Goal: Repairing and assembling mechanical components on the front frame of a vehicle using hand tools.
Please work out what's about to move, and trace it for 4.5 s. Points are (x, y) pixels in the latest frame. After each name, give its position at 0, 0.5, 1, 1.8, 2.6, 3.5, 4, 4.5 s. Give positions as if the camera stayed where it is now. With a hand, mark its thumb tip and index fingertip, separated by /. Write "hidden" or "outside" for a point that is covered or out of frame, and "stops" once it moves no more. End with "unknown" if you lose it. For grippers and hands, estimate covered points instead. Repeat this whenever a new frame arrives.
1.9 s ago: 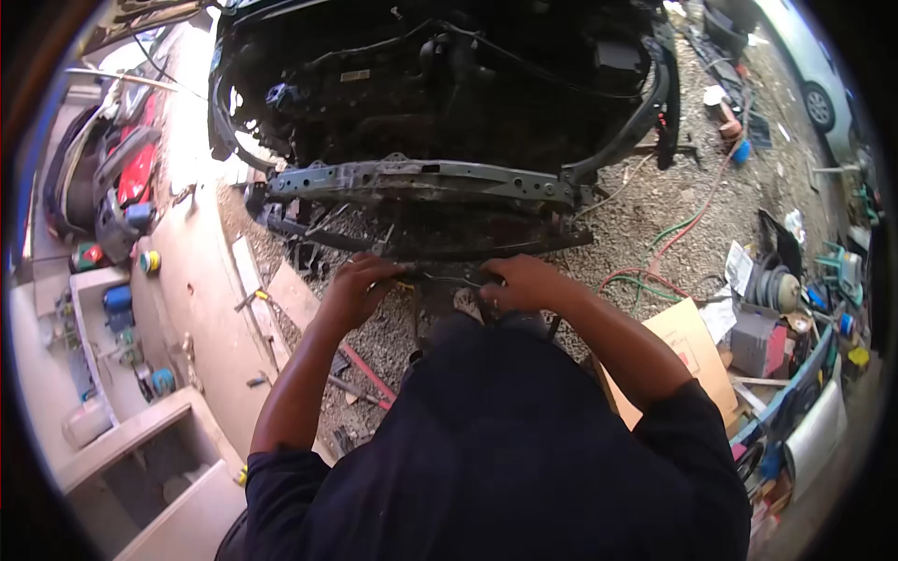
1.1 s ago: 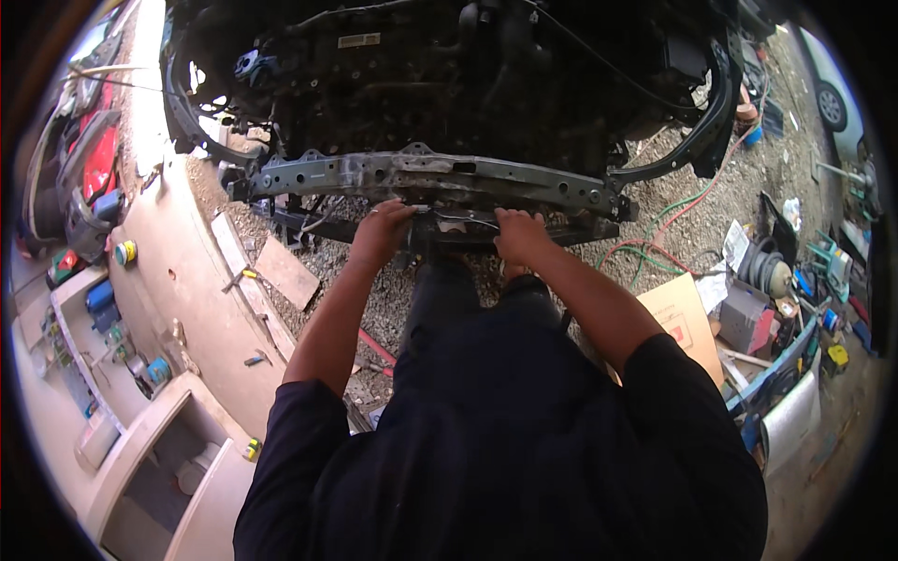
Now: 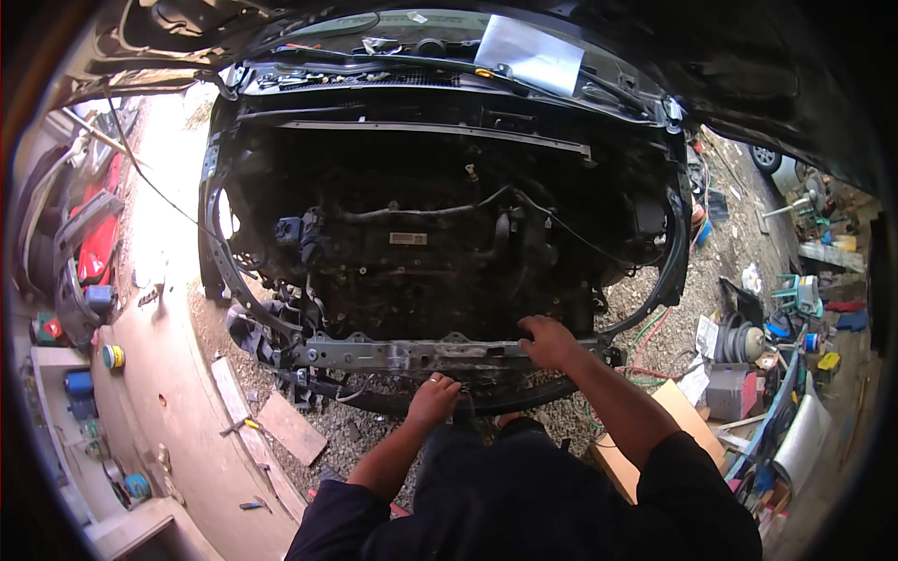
black hood latch with lever: (460, 390) (453, 387) (454, 390) (457, 390) (449, 383) (446, 379) (451, 385) (456, 379)
small metal bolt: hidden hidden hidden hidden (541, 474) (464, 403) (465, 416) hidden
left hand: (455, 399)/(459, 386) (453, 395)/(448, 386) (452, 399)/(450, 389) (449, 396)/(450, 385) (441, 381)/(442, 370) (437, 381)/(436, 366) (445, 385)/(451, 372) (448, 387)/(446, 372)
right hand: (522, 344)/(524, 326) (472, 196)/(469, 180) (420, 117)/(413, 109) (441, 93)/(438, 91) (549, 484)/(545, 478) (466, 409)/(458, 404) (466, 426)/(458, 415) (466, 427)/(460, 415)

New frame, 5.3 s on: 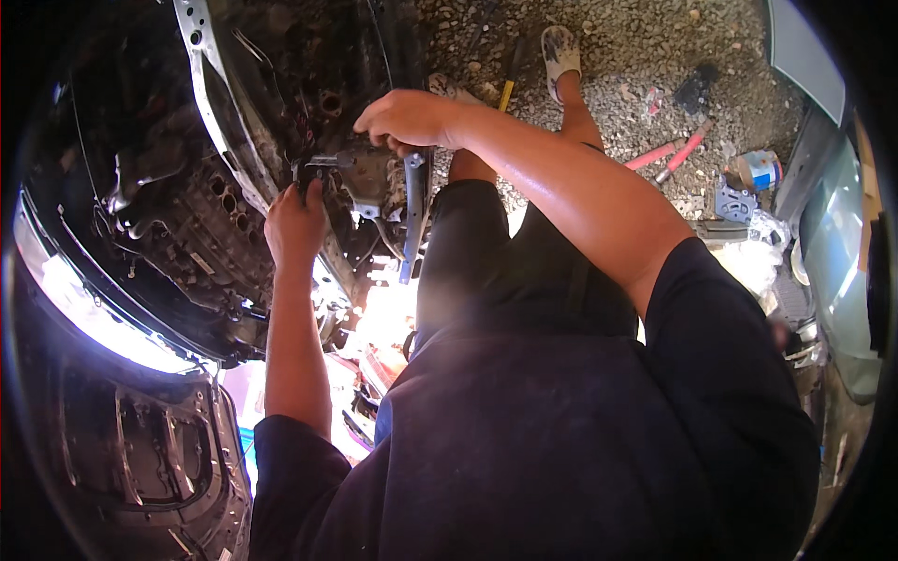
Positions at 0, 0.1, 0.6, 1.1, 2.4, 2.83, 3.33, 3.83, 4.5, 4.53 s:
right hand: (361, 140)/(357, 141) (376, 131)/(367, 127) (351, 149)/(346, 141) (342, 161)/(342, 144) (347, 161)/(352, 154) (341, 163)/(354, 149) (347, 158)/(353, 151) (345, 160)/(353, 154) stops

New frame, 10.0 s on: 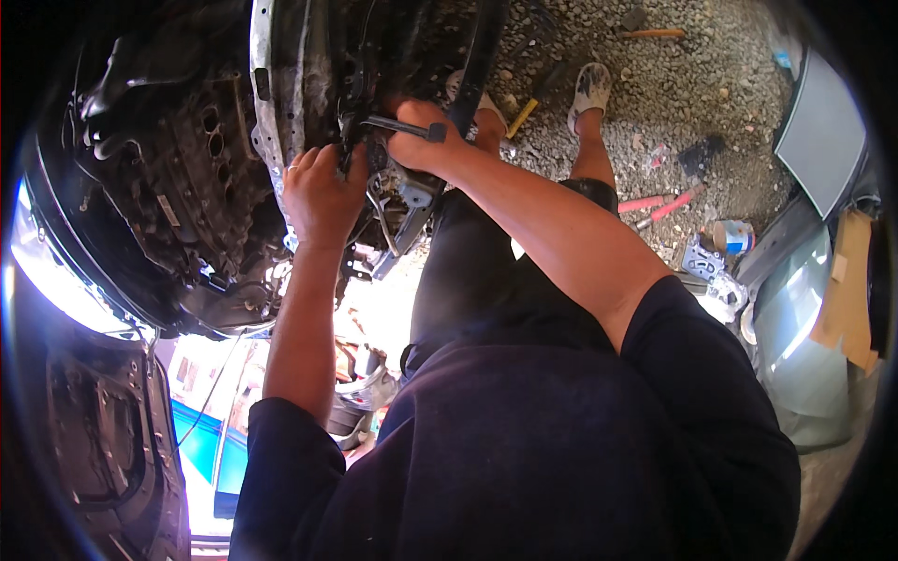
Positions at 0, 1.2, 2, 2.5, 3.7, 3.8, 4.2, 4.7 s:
black hood latch with lever: (352, 132) (369, 132) (388, 109) (402, 94) (343, 109) (346, 105) (339, 101) (337, 103)
left hand: (359, 146)/(339, 162) (383, 151)/(355, 150) (375, 88)/(361, 80) (378, 108)/(362, 92) (343, 131)/(321, 130) (341, 125)/(320, 124) stops
right hand: (391, 135)/(396, 131) (414, 123)/(407, 111) (398, 117)/(399, 107) (383, 123)/(389, 105) (376, 115)/(375, 101) (378, 112)/(377, 99) (372, 102)/(371, 93) (366, 95)/(363, 85)

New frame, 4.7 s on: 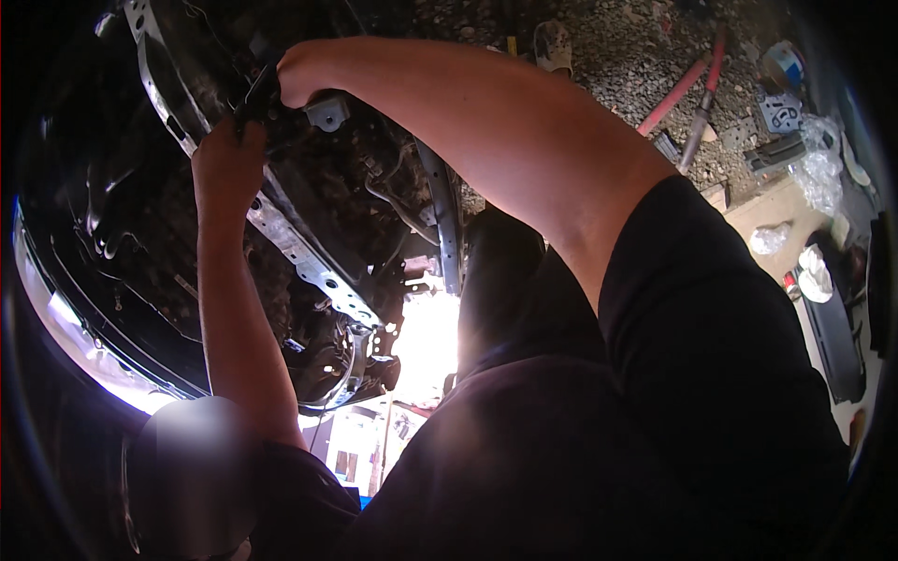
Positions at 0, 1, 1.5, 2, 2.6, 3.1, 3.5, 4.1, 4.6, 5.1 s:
black hood latch with lever: (250, 107) (250, 96) (249, 105) (260, 105) (263, 96) (271, 100) (261, 101) (263, 95) (258, 100) (253, 104)
small metal bolt: hidden (362, 136) (387, 130) hidden hidden hidden hidden hidden hidden (377, 61)
left hand: (253, 119)/(249, 132) (250, 114)/(246, 123) (254, 122)/(252, 135) (258, 124)/(256, 136) (255, 122)/(253, 132) (269, 116)/(259, 126) (275, 112)/(256, 122) (261, 101)/(244, 129) (260, 120)/(247, 128) (256, 121)/(247, 136)
right hand: (293, 94)/(294, 91) (362, 145)/(365, 142) (392, 119)/(384, 127) (299, 104)/(300, 99) (302, 115)/(298, 107) (303, 119)/(304, 100) (297, 125)/(296, 103) (289, 127)/(290, 104) (283, 128)/(299, 101) (374, 74)/(370, 68)

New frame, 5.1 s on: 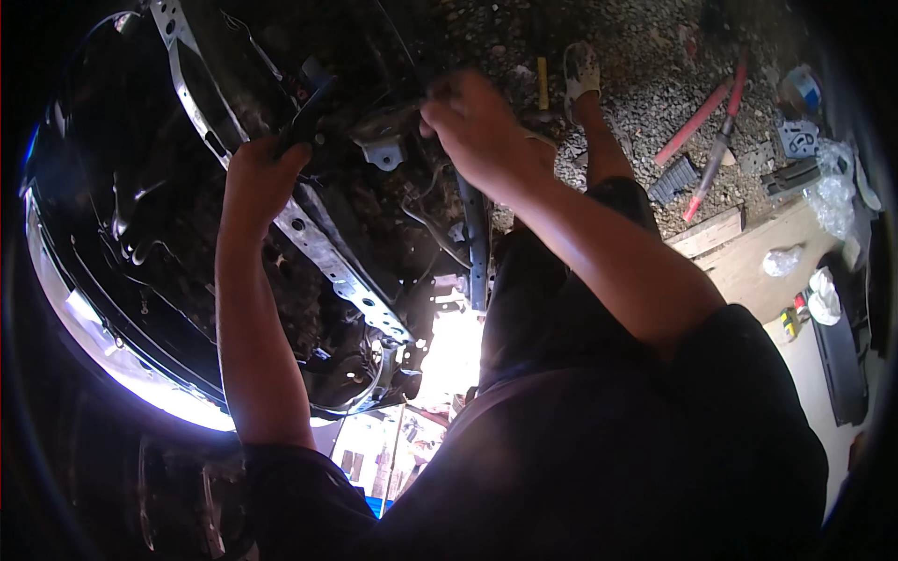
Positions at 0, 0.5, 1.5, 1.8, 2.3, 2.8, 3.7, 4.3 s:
black hood latch with lever: (297, 128) (304, 130) (325, 143) (328, 144) (335, 146) (333, 149) (320, 132) (316, 135)
small metal bolt: (425, 97) hidden hidden hidden hidden hidden hidden (445, 106)
left hand: (302, 147)/(290, 158) (307, 144)/(296, 162) (321, 140)/(308, 155) (324, 139)/(307, 151) (325, 135)/(305, 143) (324, 135)/(312, 152) (319, 145)/(306, 145) (323, 152)/(312, 154)
right hand: (422, 111)/(416, 103) (340, 179)/(347, 176) (344, 172)/(351, 173) (347, 167)/(354, 179) (352, 161)/(358, 180) (342, 170)/(353, 193) (356, 195)/(370, 206) (449, 92)/(450, 88)

